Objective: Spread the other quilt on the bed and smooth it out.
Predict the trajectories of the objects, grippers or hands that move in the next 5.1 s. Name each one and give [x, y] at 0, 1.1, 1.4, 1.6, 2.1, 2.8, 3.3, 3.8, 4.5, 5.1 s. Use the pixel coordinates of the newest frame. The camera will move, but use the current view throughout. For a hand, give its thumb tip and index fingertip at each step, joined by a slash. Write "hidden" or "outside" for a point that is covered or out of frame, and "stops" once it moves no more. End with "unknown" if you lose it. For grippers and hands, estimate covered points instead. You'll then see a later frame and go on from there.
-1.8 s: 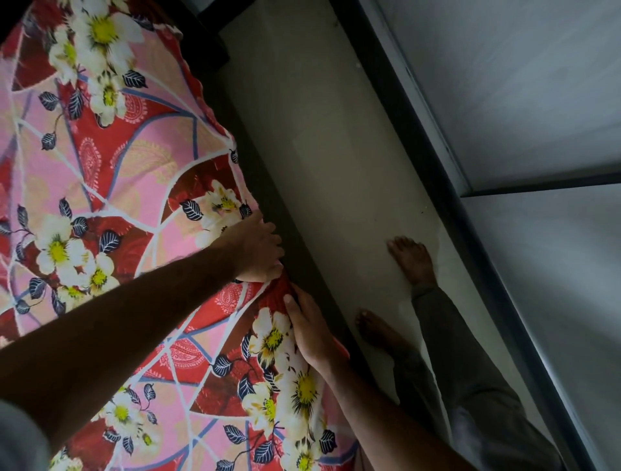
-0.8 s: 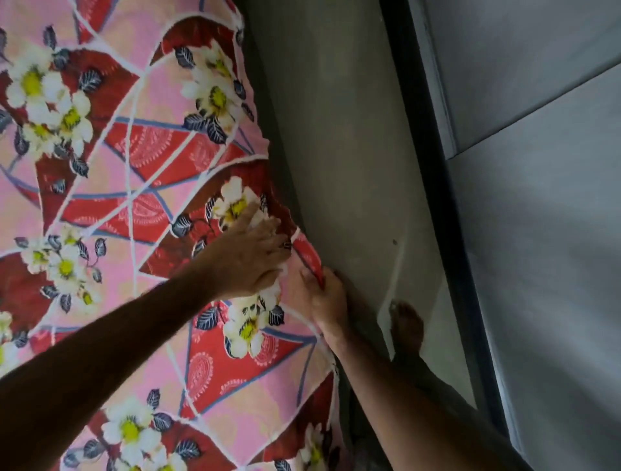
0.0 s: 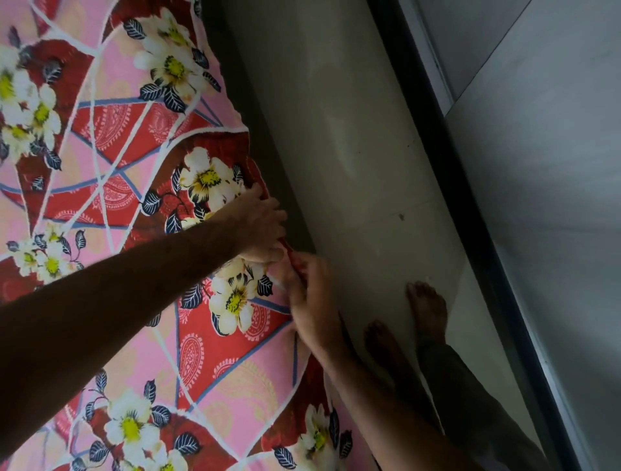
pink and red floral quilt: [155, 238] [181, 377] outside outside outside outside outside outside outside outside
left hand: [278, 254]/[277, 229] [318, 330]/[312, 300] [323, 434]/[319, 392] [329, 428]/[323, 388] [351, 434]/[336, 400] outside outside outside outside outside
right hand: [289, 266]/[290, 259] [353, 380]/[352, 392] outside outside outside outside outside outside unknown

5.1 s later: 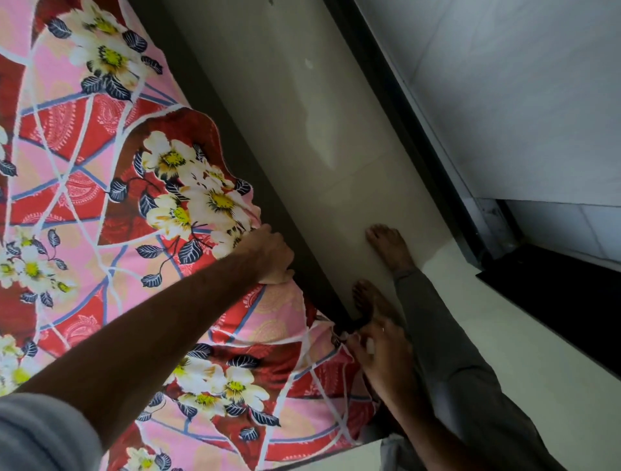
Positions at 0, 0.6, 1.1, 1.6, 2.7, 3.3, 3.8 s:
pink and red floral quilt: [150, 262] [187, 302] [195, 295] [136, 268] [61, 181] [86, 176] [99, 196]
left hand: [292, 273]/[273, 260] [349, 377]/[341, 351] [354, 379]/[344, 359] [338, 281]/[328, 264] [222, 181]/[233, 159] [245, 204]/[233, 188] [241, 198]/[238, 183]
right hand: [354, 299]/[357, 304] [341, 382]/[342, 356] unknown

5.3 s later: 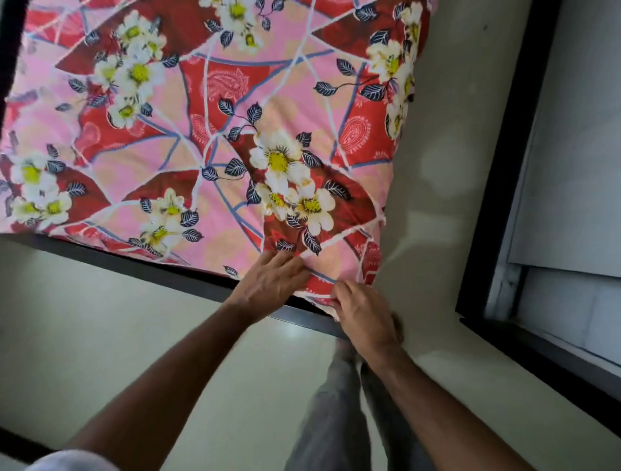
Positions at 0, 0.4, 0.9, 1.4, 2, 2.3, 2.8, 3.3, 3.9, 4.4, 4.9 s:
pink and red floral quilt: [213, 141] [208, 143] [231, 142] [246, 149] [258, 144] [263, 162] [251, 164] [250, 171] [187, 127] [164, 133] [166, 143]
left hand: [302, 280]/[305, 275] [291, 290]/[296, 290] [296, 297]/[306, 283] [303, 299]/[323, 299] [299, 304]/[315, 302] [286, 324]/[287, 322] [256, 269]/[275, 277] [234, 259]/[266, 255] [191, 248]/[194, 265] [158, 271]/[156, 290] [106, 244]/[104, 224]
right hand: [337, 308]/[337, 298] [326, 318]/[321, 311] [331, 316]/[340, 315] [360, 337]/[358, 319] [353, 316]/[357, 307] [366, 314]/[365, 309] [363, 280]/[346, 273] [366, 261]/[348, 274] [240, 274]/[253, 259] [209, 278]/[211, 277] [140, 257]/[149, 246]

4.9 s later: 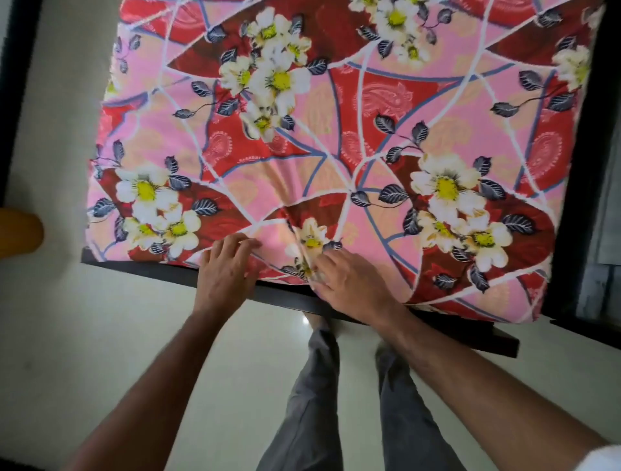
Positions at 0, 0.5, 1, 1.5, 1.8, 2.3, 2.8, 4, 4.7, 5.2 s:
pink and red floral quilt: [335, 155] [309, 155] [271, 149] [164, 145] [166, 138] [211, 139] [215, 113] [215, 162] [189, 203] [207, 193]
left hand: [253, 268]/[252, 246] [193, 273]/[205, 276] [113, 239]/[103, 244] [57, 238]/[47, 243] [85, 217]/[82, 217] [68, 217]/[68, 219] [88, 183]/[85, 171] [156, 233]/[176, 257] [146, 261]/[181, 255] [156, 262]/[177, 261]
right hand: [314, 282]/[319, 269] [249, 279]/[242, 278] [139, 256]/[154, 227] [125, 263]/[121, 259] [85, 241]/[100, 232] [66, 242]/[78, 248] [87, 252]/[87, 251] [117, 247]/[141, 254] [111, 237]/[137, 252] [147, 261]/[155, 240]

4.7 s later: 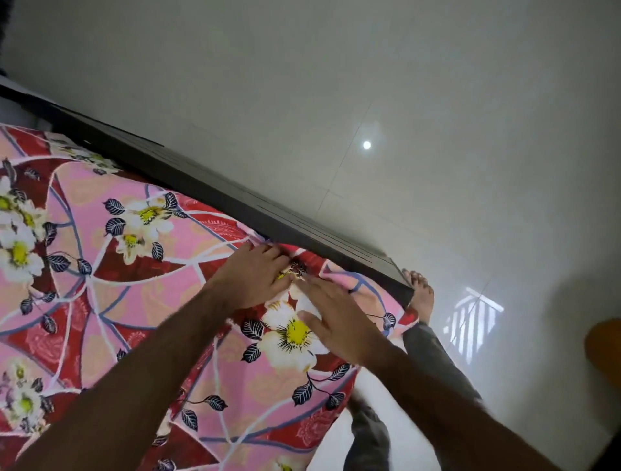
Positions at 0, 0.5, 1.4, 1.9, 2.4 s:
pink and red floral quilt: [165, 320] [170, 323] [182, 328] [185, 315] [188, 317]
left hand: [291, 270]/[283, 262] [285, 266]/[287, 257] [287, 280]/[281, 258] [285, 280]/[288, 245] [285, 273]/[275, 261]
right hand: [302, 312]/[297, 283] [301, 269]/[300, 289] [307, 288]/[317, 286] [329, 281]/[323, 276] [301, 304]/[292, 284]

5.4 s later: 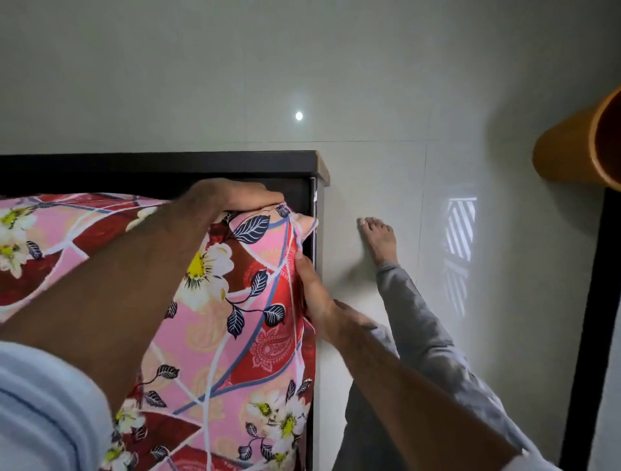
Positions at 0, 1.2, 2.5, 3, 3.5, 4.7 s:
pink and red floral quilt: [189, 325] [147, 347] [157, 340] [177, 359] [207, 386] [207, 399]
left hand: [283, 203]/[271, 228] [286, 267]/[292, 235] unknown

